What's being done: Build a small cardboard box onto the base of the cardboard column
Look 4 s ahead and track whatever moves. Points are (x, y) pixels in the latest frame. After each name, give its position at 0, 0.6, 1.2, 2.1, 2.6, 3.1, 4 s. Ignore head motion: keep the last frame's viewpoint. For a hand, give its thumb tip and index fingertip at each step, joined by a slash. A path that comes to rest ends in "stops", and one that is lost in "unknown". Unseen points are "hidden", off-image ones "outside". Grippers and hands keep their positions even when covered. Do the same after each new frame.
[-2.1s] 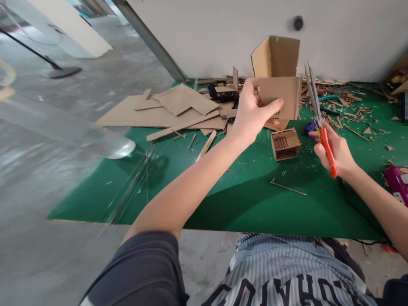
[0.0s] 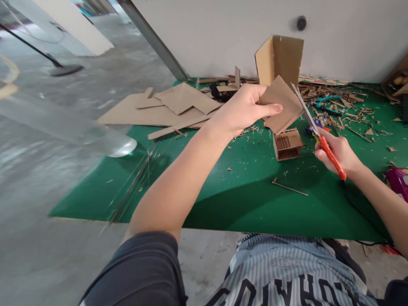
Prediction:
small flat cardboard piece: (281, 104) (280, 106) (280, 103) (278, 114) (282, 112) (288, 122) (267, 96)
scissors with orange and yellow handles: (319, 136) (318, 137) (322, 132) (314, 138) (316, 137) (315, 136) (309, 139)
left hand: (284, 111)/(281, 105) (281, 113)/(281, 107) (282, 106)/(280, 100) (263, 74)/(282, 89) (274, 101)/(275, 101) (273, 90)/(297, 104) (250, 51)/(284, 75)
right hand: (310, 155)/(308, 135) (309, 152)/(311, 136) (311, 147)/(316, 132) (303, 155)/(312, 129) (304, 154)/(312, 133) (308, 145)/(314, 129) (303, 148)/(312, 131)

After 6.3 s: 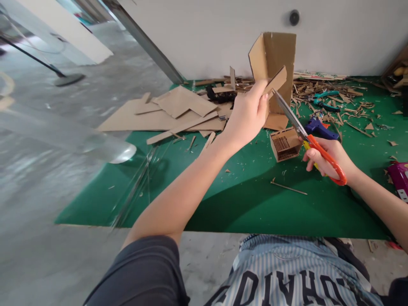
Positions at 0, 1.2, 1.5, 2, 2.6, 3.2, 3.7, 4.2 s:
right hand: (302, 153)/(302, 154) (299, 156)/(309, 153) (299, 156)/(311, 155) (299, 154)/(314, 154) (300, 152)/(319, 156) (302, 148)/(318, 162) (326, 127)/(301, 153) (316, 134)/(308, 152)

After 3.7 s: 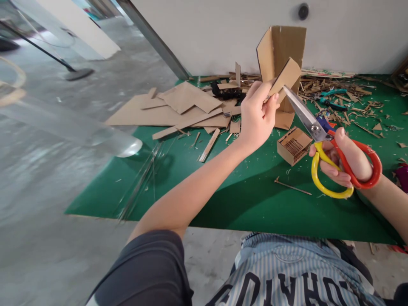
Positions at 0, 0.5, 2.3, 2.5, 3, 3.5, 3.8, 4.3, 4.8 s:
small flat cardboard piece: (286, 80) (287, 83) hidden (277, 80) (279, 90) (279, 92) (282, 96) (286, 101) (290, 98)
scissors with orange and yellow handles: (323, 138) (322, 136) (318, 138) (319, 136) (317, 136) (316, 137) (316, 139) (311, 143) (316, 141)
right hand: (335, 126)/(307, 153) (324, 133)/(315, 152) (305, 148)/(315, 154) (306, 147)/(315, 146) (304, 148)/(318, 146) (304, 149)/(320, 145) (308, 149)/(322, 142) (302, 152)/(316, 150) (302, 145)/(323, 160)

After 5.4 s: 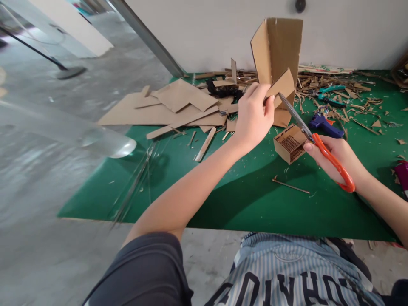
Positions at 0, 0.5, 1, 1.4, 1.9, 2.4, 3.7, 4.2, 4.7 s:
small flat cardboard piece: (282, 88) (284, 91) (284, 92) (283, 91) (284, 87) (271, 81) (282, 88) (285, 90) (260, 59)
scissors with orange and yellow handles: (314, 139) (311, 139) (310, 139) (313, 138) (317, 135) (323, 129) (315, 138) stops
left hand: (277, 94)/(275, 96) (280, 95)/(277, 96) (276, 99)/(278, 97) (277, 100)/(277, 98) (275, 100)/(274, 95) (264, 84)/(265, 82) (277, 100)/(275, 103) (279, 98)/(277, 101) (255, 72)/(250, 71)
right hand: (298, 146)/(313, 157) (299, 145)/(318, 157) (307, 140)/(303, 151) (315, 129)/(299, 149) (332, 121)/(300, 147) (329, 126)/(306, 142) (321, 127)/(300, 147) (302, 147)/(318, 156) (305, 148)/(311, 144)

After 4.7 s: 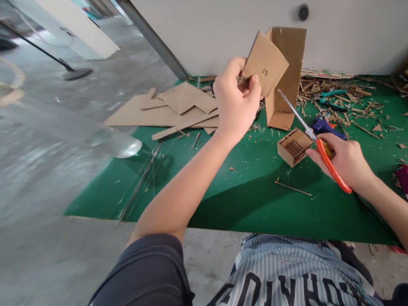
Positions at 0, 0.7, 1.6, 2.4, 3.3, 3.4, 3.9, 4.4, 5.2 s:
small flat cardboard piece: (266, 65) (288, 96) (285, 91) (286, 90) (294, 91) (292, 90) (294, 99) (289, 102) (286, 102)
scissors with orange and yellow handles: (316, 139) (362, 126) (362, 131) stops
left hand: (261, 78)/(256, 76) (280, 101)/(280, 96) (284, 100)/(286, 97) (288, 102)/(286, 105) (286, 100)/(278, 92) (287, 98)/(273, 81) (287, 110)/(287, 97) (284, 107)/(287, 93) (278, 103)/(286, 93)
right hand: (308, 151)/(314, 147) (361, 127)/(369, 131) (293, 109)/(286, 105) (291, 120)/(278, 109) (304, 102)/(295, 88) (302, 103)/(295, 86) (293, 108)/(291, 87) (287, 111)/(286, 97) (290, 104)/(291, 106)

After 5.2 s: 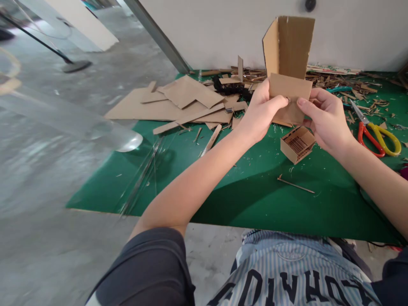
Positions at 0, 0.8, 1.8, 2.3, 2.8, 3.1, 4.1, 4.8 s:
small flat cardboard piece: (290, 97) (299, 96) (308, 101) (304, 99) (307, 102) (295, 90) (293, 94) (296, 103)
left hand: (282, 97)/(291, 88) (291, 104)/(292, 92) (299, 107)/(309, 103) (294, 104)/(295, 108) (297, 108)/(306, 108) (288, 94)/(286, 100) (296, 103)/(290, 106) (300, 104)/(294, 117)
right hand: (295, 98)/(296, 101) (293, 106)/(301, 101) (304, 105)/(311, 102) (299, 109)/(305, 101) (302, 110)/(308, 103) (308, 101)/(318, 78) (291, 138)/(284, 95) (288, 149)/(283, 88)

